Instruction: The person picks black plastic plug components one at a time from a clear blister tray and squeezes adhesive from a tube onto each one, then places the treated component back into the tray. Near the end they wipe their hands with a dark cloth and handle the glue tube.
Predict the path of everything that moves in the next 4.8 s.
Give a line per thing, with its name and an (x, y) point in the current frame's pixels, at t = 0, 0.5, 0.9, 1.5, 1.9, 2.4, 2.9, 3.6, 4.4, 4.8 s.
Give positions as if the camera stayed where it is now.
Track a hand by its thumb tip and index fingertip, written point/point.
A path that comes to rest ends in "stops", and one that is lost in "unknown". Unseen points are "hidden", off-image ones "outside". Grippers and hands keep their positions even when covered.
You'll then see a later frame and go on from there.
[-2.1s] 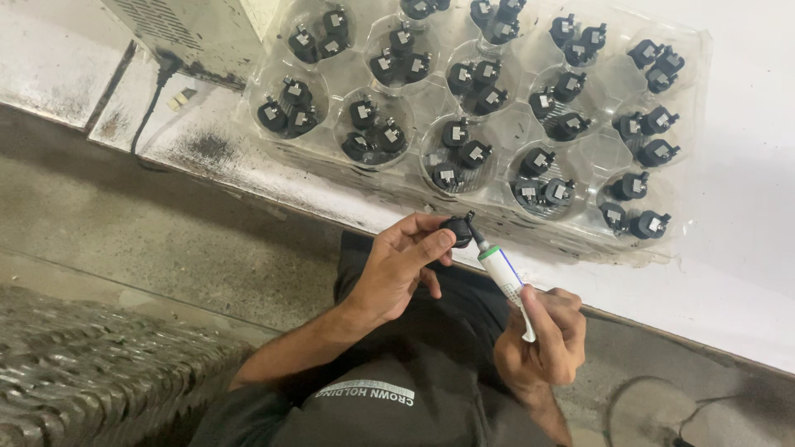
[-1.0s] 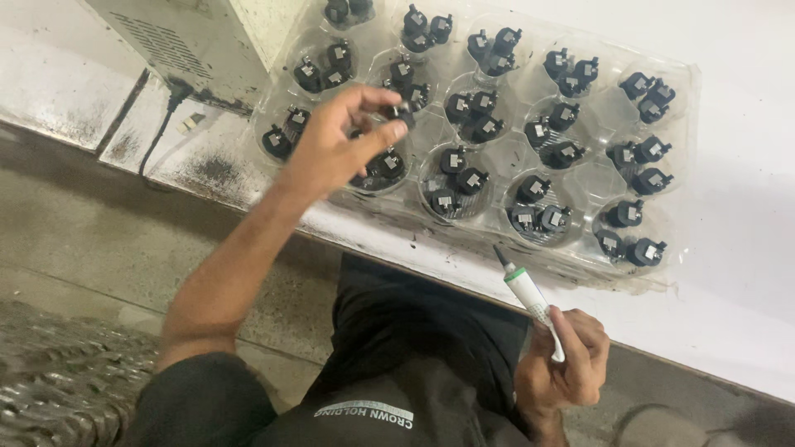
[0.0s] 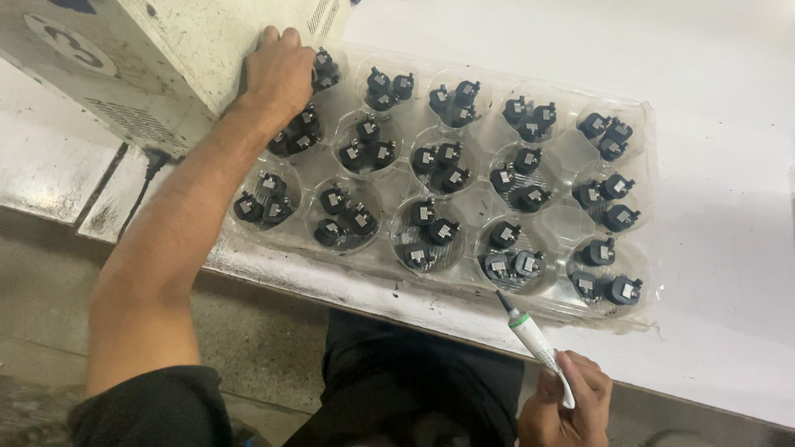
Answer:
white glue tube: (534, 340) (553, 339) (567, 343) (530, 365) (525, 366) (492, 369) (490, 369) (505, 377) (499, 369) (499, 374)
black plastic plug component: hidden hidden (376, 132) (413, 229) (443, 307) (441, 312) (438, 313) (447, 329) stops
left hand: (302, 75)/(308, 66) (300, 76)/(302, 65) (354, 134)/(372, 128) (504, 433)/(520, 395) (427, 317)/(438, 282) (425, 319)/(438, 280) (422, 318)/(436, 281) (431, 323)/(438, 311) (429, 322)/(432, 317) (427, 325)/(432, 321)
right hand: (552, 367)/(563, 354) (567, 360)/(576, 350) (586, 361)/(582, 352) (550, 395)/(561, 382) (545, 396)/(559, 384) (509, 393)/(520, 391) (509, 394)/(517, 395) (526, 404)/(529, 406) (516, 394)/(522, 398) (518, 399)/(524, 402)

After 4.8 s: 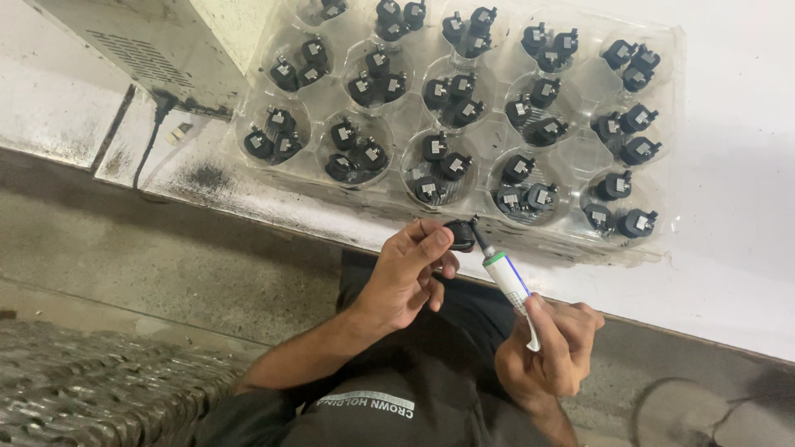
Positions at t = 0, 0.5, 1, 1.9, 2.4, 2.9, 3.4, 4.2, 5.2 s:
white glue tube: (509, 281) (502, 287) (707, 286) (680, 245) hidden hidden hidden hidden hidden
black plastic plug component: (460, 235) (454, 233) (312, 14) (308, 7) stops
dark blue cloth: hidden hidden hidden hidden hidden hidden (513, 333) (480, 301) (469, 308)
left hand: (439, 235)/(444, 235) (429, 227)/(442, 241) (325, 14)/(311, 1) outside unknown
right hand: (527, 306)/(533, 301) (525, 313)/(530, 306) (713, 312)/(726, 299) (684, 271)/(680, 263) (669, 264)/(703, 261) (645, 331)/(673, 311) (491, 374)/(528, 332) (419, 393)/(431, 265) (516, 328)/(518, 262)

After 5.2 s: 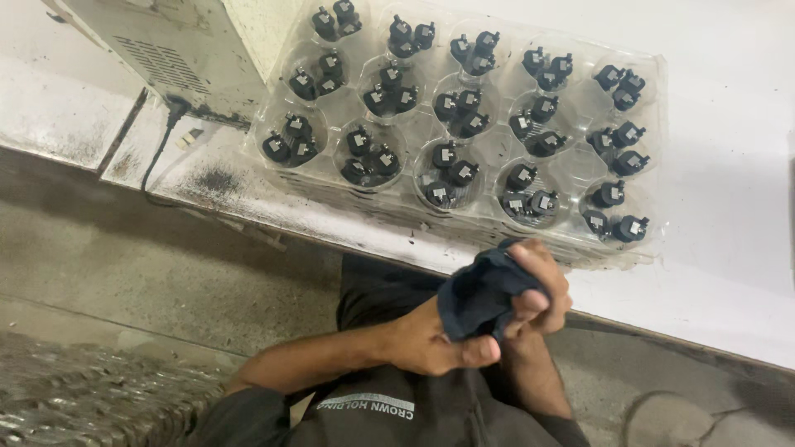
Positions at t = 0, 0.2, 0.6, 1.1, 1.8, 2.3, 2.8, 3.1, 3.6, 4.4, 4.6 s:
white glue tube: hidden hidden hidden hidden hidden (696, 256) (689, 256) (688, 258) (692, 265) (745, 277) (719, 279)
dark blue cloth: (487, 296) (590, 309) (446, 267) hidden hidden hidden hidden hidden hidden hidden hidden
left hand: (488, 350)/(511, 318) (507, 389)/(528, 310) (452, 296)/(415, 232) unknown
right hand: (531, 312)/(531, 253) (606, 319)/(589, 264) (484, 363)/(487, 298) (658, 263)/(675, 258) (638, 266)/(650, 266) (696, 268)/(701, 267) (697, 282)/(704, 273) (695, 284)/(694, 274) (701, 285)/(701, 280) (746, 303)/(742, 294) (722, 297)/(722, 281)

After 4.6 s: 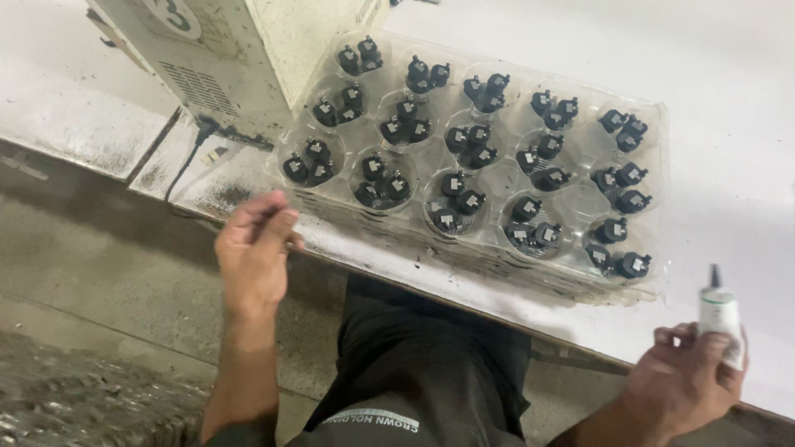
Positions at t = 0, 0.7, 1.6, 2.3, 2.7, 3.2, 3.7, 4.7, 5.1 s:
white glue tube: (720, 323) (543, 288) (499, 320) (475, 295) (479, 290) (459, 278) (450, 281) (441, 274) (438, 280)
small metal pin: hidden hidden (444, 265) (437, 266) (437, 268) (482, 285) hidden hidden hidden
left hand: (288, 211)/(279, 196) (496, 364)/(509, 352) (432, 270)/(441, 264) (433, 269)/(444, 264) (439, 275)/(450, 265) (464, 288)/(456, 266) (463, 288)/(449, 269) (457, 285)/(456, 273) (453, 295)/(455, 283)
right hand: (723, 342)/(724, 325) (551, 316)/(566, 304) (521, 337)/(528, 329) (490, 306)/(496, 291) (494, 302)/(494, 285) (483, 295)/(486, 277) (475, 294)/(469, 280) (459, 301)/(461, 310) (453, 309)/(448, 313)

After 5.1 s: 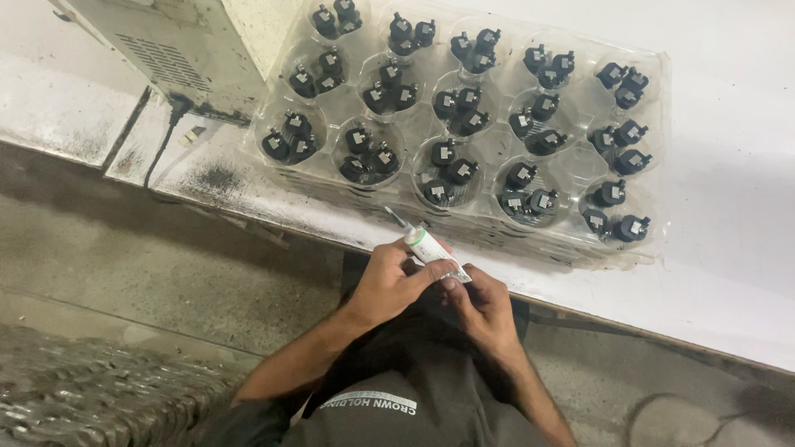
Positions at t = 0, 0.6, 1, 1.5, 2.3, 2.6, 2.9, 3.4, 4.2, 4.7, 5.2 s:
white glue tube: (431, 252) (433, 262) (431, 265) (437, 261) (447, 271) (454, 273) (466, 276) (473, 273) (465, 276) (450, 279) (434, 270)
left hand: (446, 267)/(448, 255) (451, 278)/(452, 264) (448, 283)/(448, 268) (454, 277)/(451, 264) (450, 285)/(457, 278) (455, 281)/(456, 276) (467, 288)/(473, 279) (474, 291)/(475, 288) (469, 293)/(461, 294) (456, 285)/(462, 276) (444, 284)/(449, 282)
right hand: (448, 281)/(443, 285) (447, 286)/(444, 286) (448, 291)/(448, 288) (459, 290)/(460, 282) (468, 284)/(472, 270) (472, 287)/(474, 276) (478, 285)/(478, 279) (483, 293)/(485, 289) (481, 293)/(482, 288) (526, 303)/(483, 300) (504, 302)/(480, 318)

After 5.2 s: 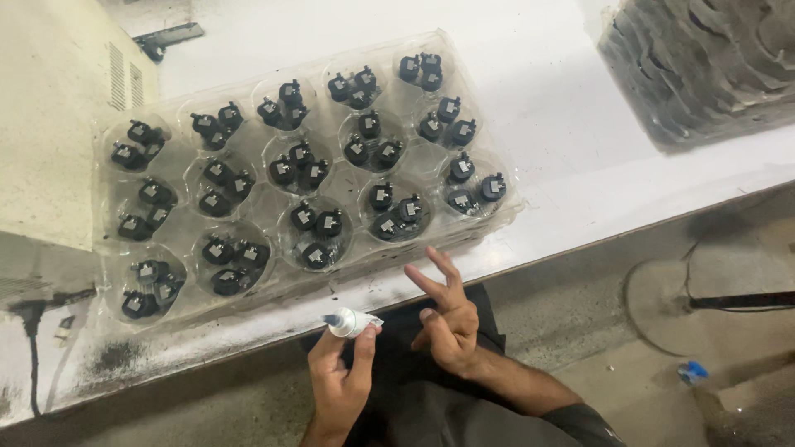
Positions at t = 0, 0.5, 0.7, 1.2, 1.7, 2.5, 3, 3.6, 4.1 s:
white glue tube: (353, 324) (357, 301) (366, 303) (373, 312) (381, 308) (383, 306) (391, 325) (390, 314) (389, 296)
left hand: (367, 331)/(372, 326) (374, 323)/(377, 315) (376, 326)/(374, 328) (387, 320)/(386, 310) (387, 325)/(389, 322) (386, 323)/(385, 319) (388, 331)/(388, 322) (389, 331)/(383, 326) (393, 325)/(378, 341)
right hand: (425, 315)/(416, 341) (391, 326)/(384, 310) (392, 336)/(385, 320) (404, 322)/(393, 308) (403, 325)/(395, 313) (406, 319)/(396, 310) (403, 326)/(397, 318) (406, 310)/(403, 306) (405, 313)/(406, 314)

